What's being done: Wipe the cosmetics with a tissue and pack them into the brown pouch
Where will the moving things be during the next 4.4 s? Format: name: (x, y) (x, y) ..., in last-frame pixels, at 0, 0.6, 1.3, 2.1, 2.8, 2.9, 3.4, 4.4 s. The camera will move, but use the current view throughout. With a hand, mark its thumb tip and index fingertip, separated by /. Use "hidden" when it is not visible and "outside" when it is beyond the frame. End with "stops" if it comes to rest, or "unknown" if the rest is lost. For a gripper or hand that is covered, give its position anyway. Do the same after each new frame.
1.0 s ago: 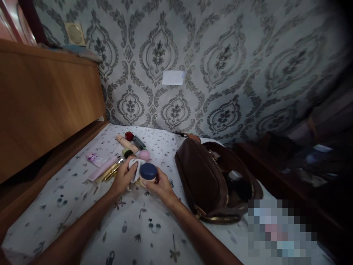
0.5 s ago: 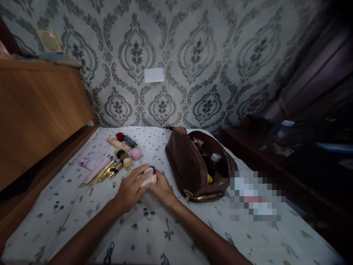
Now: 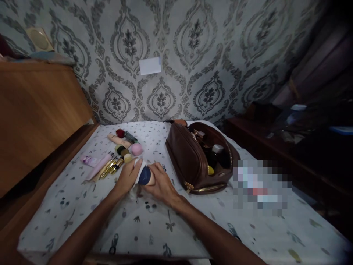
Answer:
cream jar with blue lid: (146, 176) (146, 176) (150, 171) (152, 167) (148, 170) (147, 171) (146, 174) (171, 154)
white tissue: (138, 172) (136, 174) (140, 175) (142, 169) (137, 170) (136, 168) (135, 166) (144, 164)
left hand: (142, 160)/(141, 172) (140, 163)/(138, 173) (140, 167)/(145, 162) (137, 167)/(143, 167) (138, 164)/(142, 162) (136, 161)/(141, 163) (137, 161)/(141, 161) (149, 157)/(148, 154)
right hand: (144, 184)/(143, 172) (139, 188)/(142, 170) (150, 167)/(148, 166) (151, 165)/(149, 162) (142, 180)/(146, 162) (141, 184)/(145, 163) (141, 185)/(144, 161) (172, 171)/(179, 144)

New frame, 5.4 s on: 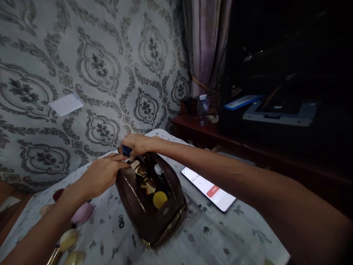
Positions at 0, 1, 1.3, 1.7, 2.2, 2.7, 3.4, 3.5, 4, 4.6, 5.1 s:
cream jar with blue lid: (127, 152) (126, 157) (128, 160) (128, 160) hidden hidden hidden hidden hidden hidden hidden
left hand: (115, 170)/(131, 169) (93, 181)/(106, 166) (68, 222)/(78, 222) outside outside outside outside outside outside outside outside
right hand: (131, 156)/(126, 151) (135, 155)/(129, 154) (126, 148)/(128, 152) outside outside outside/(74, 252) outside/(72, 261) outside/(71, 262) outside/(71, 261) outside (78, 264)/(75, 253)

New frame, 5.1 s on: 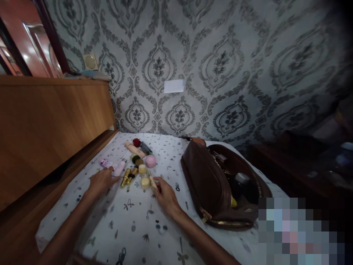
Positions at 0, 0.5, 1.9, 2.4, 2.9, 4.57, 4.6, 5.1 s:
white tissue: hidden hidden (136, 199) (132, 200) (141, 192) hidden hidden hidden
pink tube with silver cap: (119, 169) (115, 180) (151, 223) (149, 224) (154, 224) (175, 221) (174, 219) (169, 208)
slim cream tube with metallic cap: (153, 182) (155, 190) stops
left hand: (118, 174)/(114, 172) (117, 180)/(112, 180) (148, 185)/(148, 189) (144, 188)/(145, 191) (144, 185)/(148, 181) (171, 197)/(182, 191) (170, 193)/(180, 187) (160, 174)/(166, 174)
right hand: (154, 187)/(152, 180) (153, 197)/(147, 191) (148, 206)/(140, 201) (148, 212)/(142, 211) (152, 207)/(144, 207) (167, 188)/(161, 191) (167, 188)/(161, 191) (164, 192)/(158, 184)

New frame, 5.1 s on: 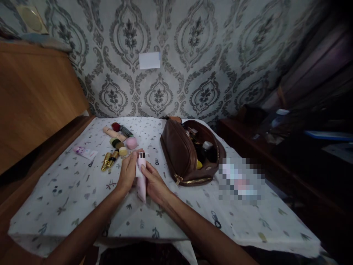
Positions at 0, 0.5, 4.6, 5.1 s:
pink tube with silver cap: (141, 177) (152, 171) (133, 159) (139, 163)
left hand: (136, 151)/(144, 151) (152, 179)/(151, 161) unknown
right hand: (140, 165)/(136, 161) (153, 158)/(152, 157) (126, 187)/(134, 175) (136, 185)/(139, 164)

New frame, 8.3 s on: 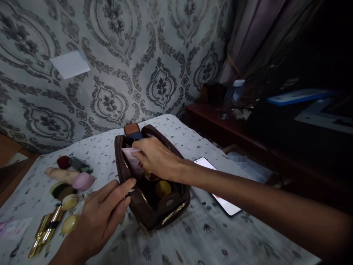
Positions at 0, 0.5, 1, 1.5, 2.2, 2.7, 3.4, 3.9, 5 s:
white tissue: hidden hidden hidden hidden hidden (81, 225) (83, 241) outside outside
dark green bottle: (81, 165) (81, 165) (81, 165) (81, 165) (85, 163) (76, 214) (88, 233) (78, 246) (76, 258)
left hand: (125, 196)/(134, 182) (126, 198)/(137, 180) (104, 223)/(114, 219) (82, 235)/(88, 237) (81, 169)/(82, 163) (51, 253)/(75, 225) (82, 245)/(87, 237) outside/(49, 259) outside
right hand: (136, 153)/(137, 160) (140, 149)/(131, 148) (138, 156)/(138, 166) outside (75, 239)/(66, 233) (55, 247)/(72, 227) (70, 263)/(89, 240) (68, 260)/(85, 240) outside/(72, 258)

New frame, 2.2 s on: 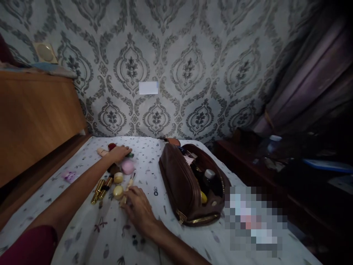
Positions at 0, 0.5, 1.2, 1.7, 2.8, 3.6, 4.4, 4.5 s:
white tissue: hidden (142, 195) (136, 208) (102, 222) (96, 234) (102, 190) (124, 190) hidden
dark green bottle: (127, 154) (128, 188) (133, 207) (125, 212) (123, 221) (124, 204) (138, 193) (137, 194)
left hand: (130, 157)/(131, 153) (122, 204)/(137, 193) (139, 210)/(136, 207) (104, 213)/(113, 210) (104, 241)/(109, 218) (107, 184)/(116, 180) (138, 193)/(137, 180) unknown
right hand: (128, 205)/(122, 197) (137, 198)/(139, 193) (139, 214)/(144, 208) (139, 211)/(141, 207) (135, 222)/(133, 214) (138, 221)/(135, 233) (142, 216)/(145, 218) (142, 219)/(145, 221)

